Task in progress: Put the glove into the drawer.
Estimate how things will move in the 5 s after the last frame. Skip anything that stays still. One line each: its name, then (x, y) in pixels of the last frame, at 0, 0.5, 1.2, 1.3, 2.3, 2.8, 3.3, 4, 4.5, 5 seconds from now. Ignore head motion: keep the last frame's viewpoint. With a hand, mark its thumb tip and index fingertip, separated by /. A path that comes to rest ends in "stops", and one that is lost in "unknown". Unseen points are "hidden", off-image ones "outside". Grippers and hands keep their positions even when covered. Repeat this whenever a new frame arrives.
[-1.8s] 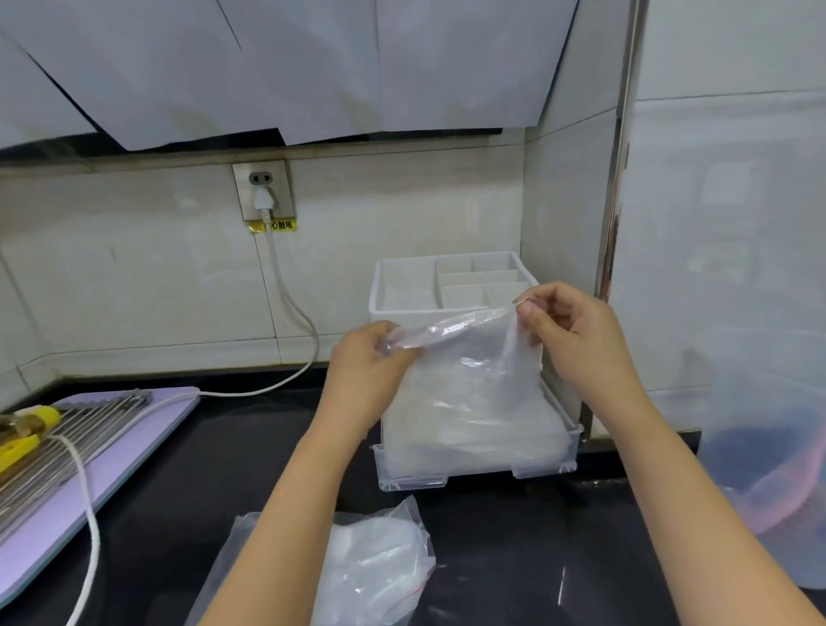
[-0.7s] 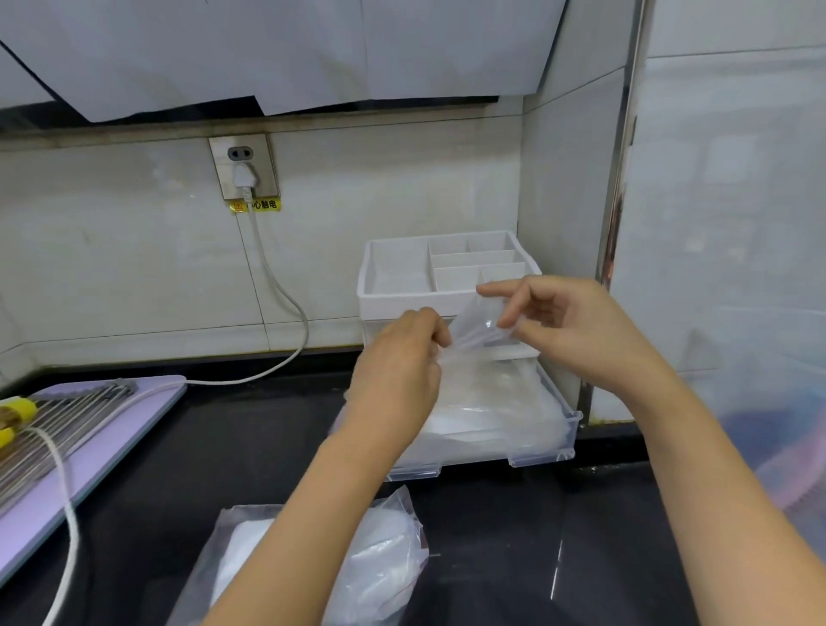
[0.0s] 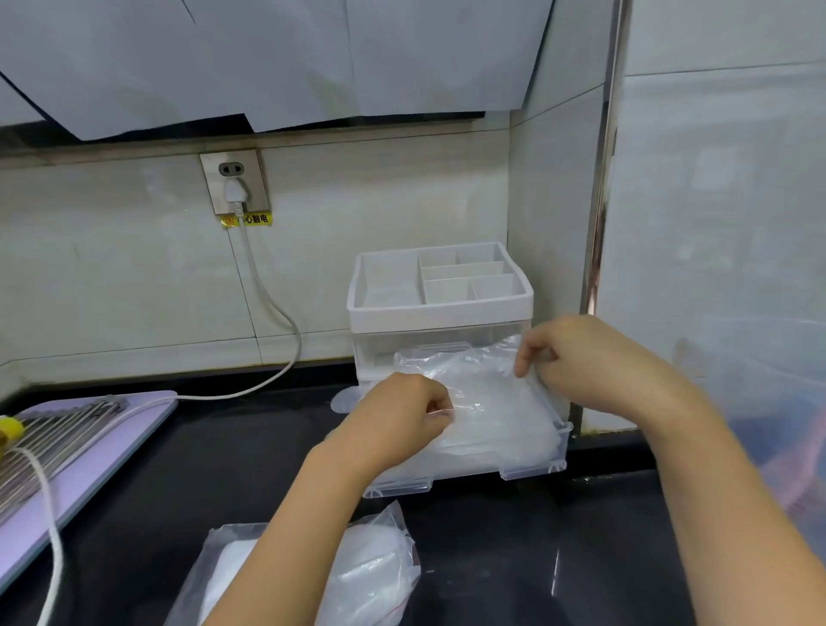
clear plastic glove: (467, 398) (456, 420) (459, 423) (454, 422) (428, 448) (428, 448) (428, 448) hidden hidden hidden
clear plastic glove: hidden hidden hidden hidden hidden hidden hidden (394, 523) (409, 492) (374, 488)
zip bag of disposable gloves: (329, 574) (329, 574) (329, 574) (329, 574) (329, 574) (307, 609) (313, 605) (302, 609) (308, 599) (308, 599)
left hand: (449, 403)/(451, 414) (451, 391)/(460, 407) (447, 395)/(430, 393) (442, 389)/(436, 398) (404, 396)/(385, 438) (372, 593)/(380, 555) (355, 590)/(363, 561) (330, 608)/(333, 571) (419, 496)/(401, 480) (342, 438)/(362, 455)
right hand: (555, 357)/(515, 375) (475, 415)/(469, 429) (489, 409)/(488, 423) (488, 409)/(486, 420) (427, 436)/(433, 435) (378, 555)/(373, 542) (379, 537)/(386, 548) (418, 458)/(430, 470) (402, 427)/(421, 445) (400, 481)/(373, 431)

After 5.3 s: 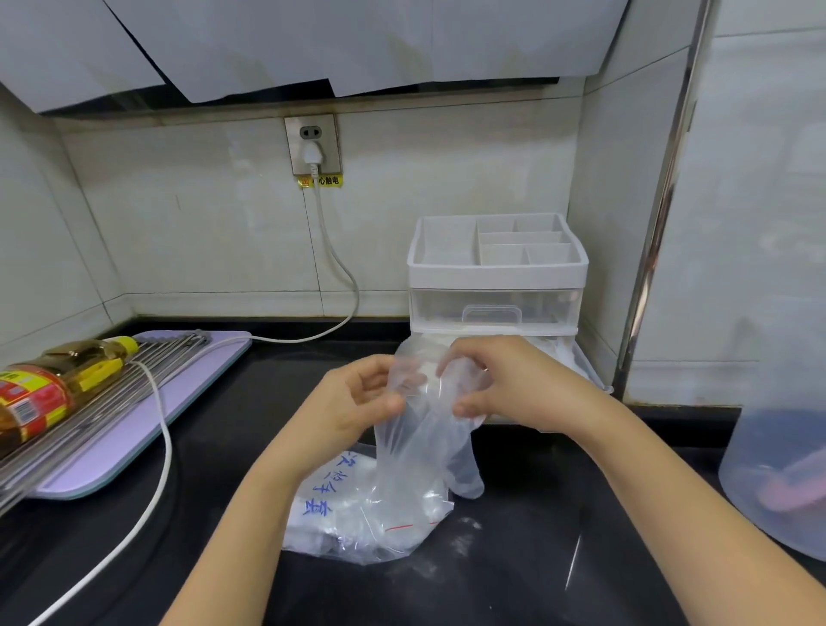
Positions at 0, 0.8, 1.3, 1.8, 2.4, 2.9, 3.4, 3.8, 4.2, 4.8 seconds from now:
clear plastic glove: (429, 407) (345, 326) (441, 300) (514, 363) (501, 381) (504, 371) (502, 372) (493, 376) stops
clear plastic glove: (416, 462) (506, 545) (506, 545) (506, 545) (506, 545) (506, 545) (506, 545) (506, 545) (506, 545) (515, 581)
zip bag of disposable gloves: (355, 509) (355, 509) (355, 509) (355, 509) (355, 509) (355, 509) (355, 509) (355, 509) (355, 509) (328, 496)
left hand: (426, 405)/(428, 372) (326, 215)/(325, 224) (529, 323)/(511, 311) (502, 370)/(503, 360) (507, 392)/(513, 365) (499, 390)/(483, 378) (479, 372)/(460, 377) (468, 353)/(439, 371) (445, 519)/(443, 480) (474, 544)/(452, 508)
right hand: (454, 407)/(434, 375) (480, 373)/(489, 353) (536, 297)/(532, 299) (543, 354)/(548, 363) (520, 376)/(508, 382) (539, 376)/(528, 385) (543, 371)/(538, 388) (500, 346)/(522, 375) (496, 473)/(548, 499) (514, 572)/(516, 506)

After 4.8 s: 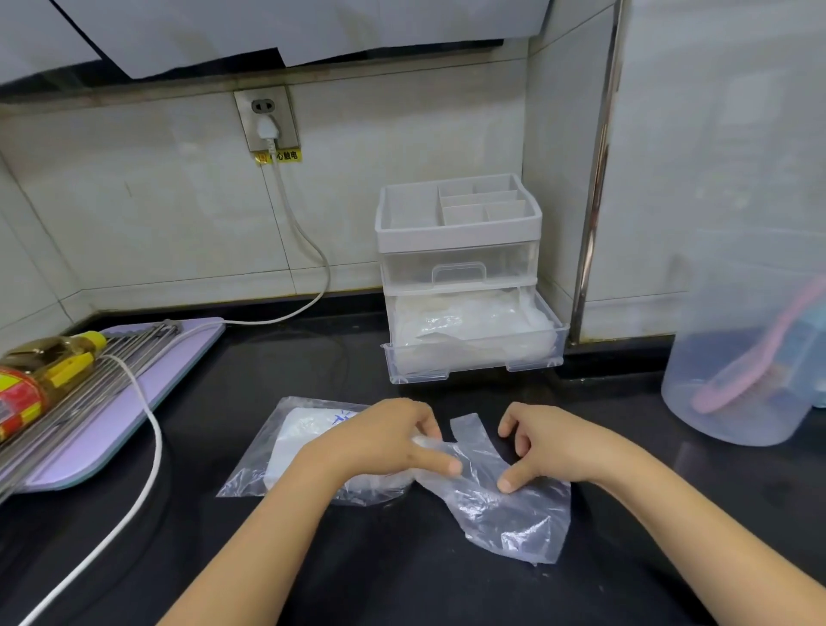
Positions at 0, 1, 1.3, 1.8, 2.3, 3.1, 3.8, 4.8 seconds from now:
clear plastic glove: (497, 501) (472, 303) (468, 312) (469, 318) (480, 327) (471, 320) stops
zip bag of disposable gloves: (323, 452) (362, 455) (362, 455) (362, 455) (362, 455) (362, 455) (362, 455) (344, 457)
left hand: (459, 470)/(437, 444) (443, 256)/(441, 268) (445, 277)/(422, 282) (449, 316)/(431, 312) (472, 286)/(475, 296) (454, 347)/(440, 328) (447, 318)/(443, 298) (396, 454)/(394, 436)
right hand: (495, 490)/(494, 438) (513, 231)/(509, 225) (511, 264)/(515, 264) (495, 296)/(504, 311) (500, 318)/(489, 331) (511, 325)/(504, 344) (468, 308)/(478, 323) (390, 419)/(395, 426)

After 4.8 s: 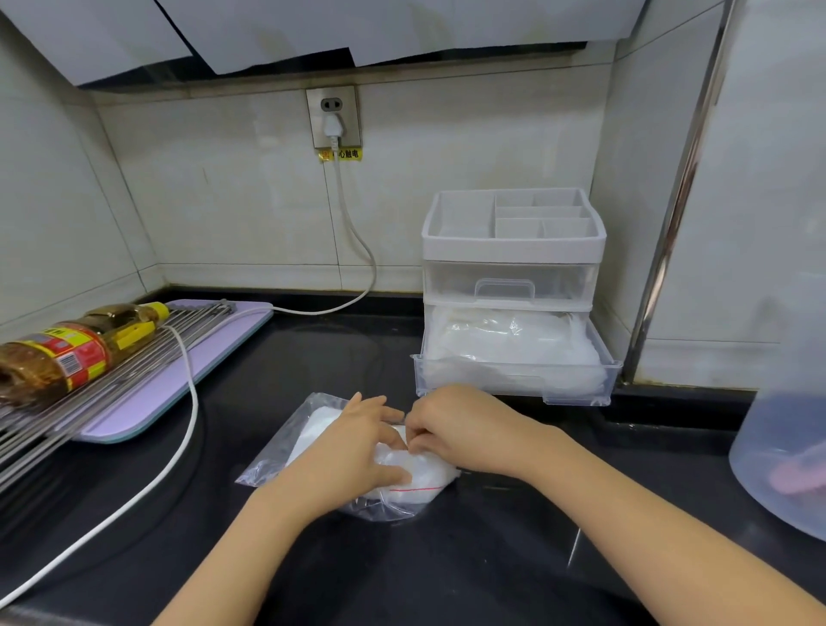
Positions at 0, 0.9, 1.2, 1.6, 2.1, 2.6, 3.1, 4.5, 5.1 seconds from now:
clear plastic glove: hidden hidden hidden hidden (423, 387) (492, 343) (561, 374) (529, 340) (506, 357)
zip bag of disposable gloves: (361, 462) (371, 457) (368, 458) (372, 458) (377, 447) stops
left hand: (412, 470)/(412, 451) (391, 407)/(407, 414) (389, 411)/(408, 424) (416, 434)/(414, 429) (396, 439)/(366, 442) (395, 323)/(412, 334) (514, 328)/(516, 335) (503, 361)/(511, 323) (497, 361)/(504, 359)
right hand: (408, 434)/(414, 442) (418, 446)/(393, 416) (403, 415)/(408, 423) (401, 407)/(396, 412) (431, 328)/(429, 344) (588, 202)/(556, 249) (604, 222)/(624, 278) (572, 314)/(574, 332) (515, 347)/(493, 354)

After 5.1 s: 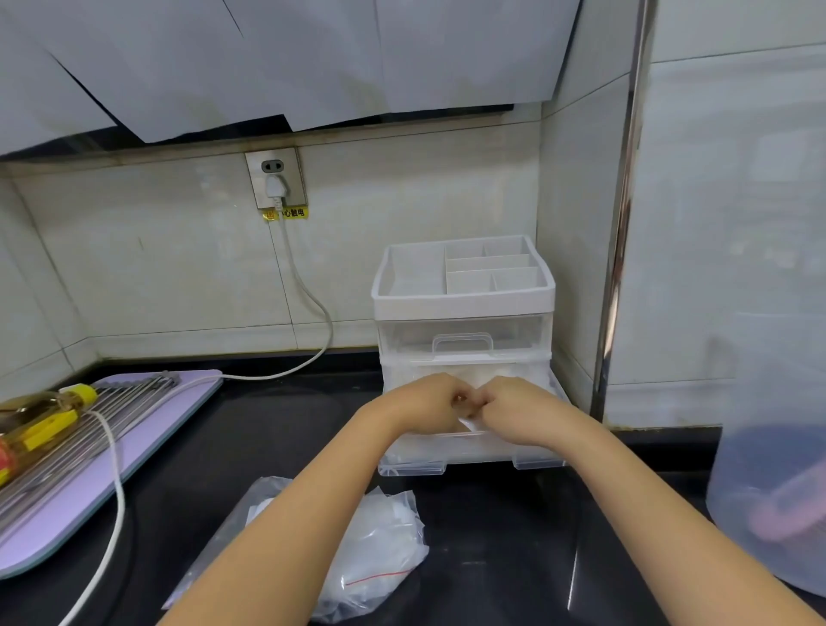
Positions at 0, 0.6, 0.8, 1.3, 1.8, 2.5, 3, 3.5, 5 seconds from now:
clear plastic glove: (470, 418) (476, 403) (470, 404) (410, 410) (410, 410) hidden hidden hidden hidden
clear plastic glove: hidden hidden hidden hidden hidden (436, 424) (489, 456) (468, 368) (483, 406)
zip bag of disposable gloves: (338, 551) (338, 551) (338, 551) (338, 551) (316, 555) (314, 548) (334, 549) stops
left hand: (462, 422)/(469, 418) (482, 417)/(447, 382) (449, 390)/(443, 379) (374, 436)/(376, 431) (388, 533)/(381, 512) (374, 531)/(366, 534) (500, 398)/(465, 360) (421, 329)/(426, 347) (475, 399)/(473, 411)
right hand: (479, 406)/(457, 414) (511, 405)/(504, 411) (506, 401)/(504, 415) (412, 431)/(422, 428) (370, 508)/(366, 500) (469, 312)/(466, 325) (460, 320)/(460, 329) (546, 280)/(542, 294) (511, 403)/(483, 410)

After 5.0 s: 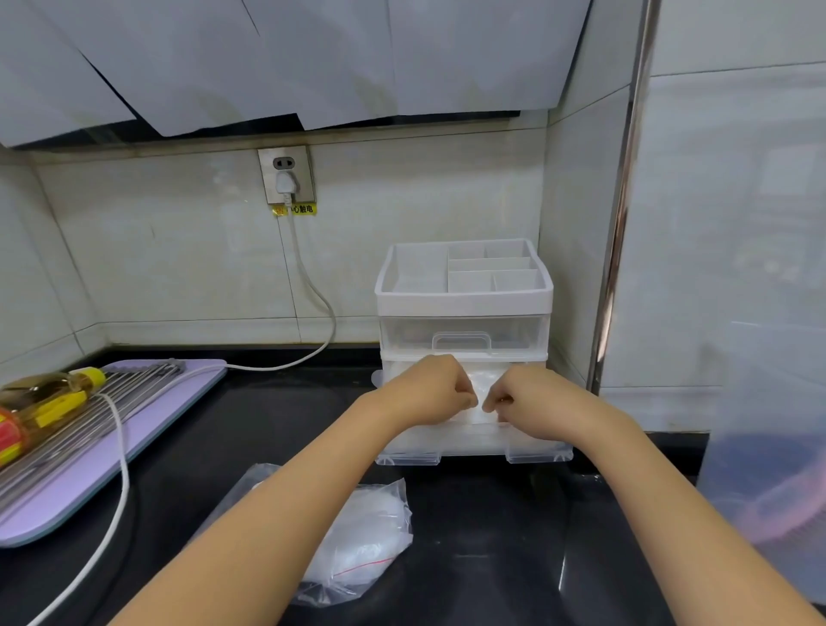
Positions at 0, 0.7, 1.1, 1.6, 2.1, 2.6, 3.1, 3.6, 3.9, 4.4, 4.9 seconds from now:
clear plastic glove: (478, 403) (466, 409) (469, 398) (455, 400) stops
zip bag of disposable gloves: (336, 536) (336, 536) (336, 536) (336, 536) (336, 536) (313, 542) (333, 536) (335, 527) (338, 519) (345, 512) (347, 526)
left hand: (470, 396)/(468, 407) (452, 425)/(451, 396) (454, 424)/(452, 382) (427, 363)/(421, 369) (370, 480)/(339, 506) (356, 540)/(369, 523) (364, 526)/(355, 520) (363, 477)/(368, 492) (356, 472)/(353, 482) (342, 444)/(347, 470) (372, 474)/(375, 476)
right hand: (505, 401)/(478, 407) (498, 411)/(491, 405) (491, 390)/(494, 391) (474, 359)/(474, 373) (364, 535)/(353, 497) (362, 512)/(360, 522) (385, 478)/(384, 491) (377, 505)/(383, 485) (399, 506)/(392, 492) (383, 498)/(416, 490) (373, 477)/(391, 506)

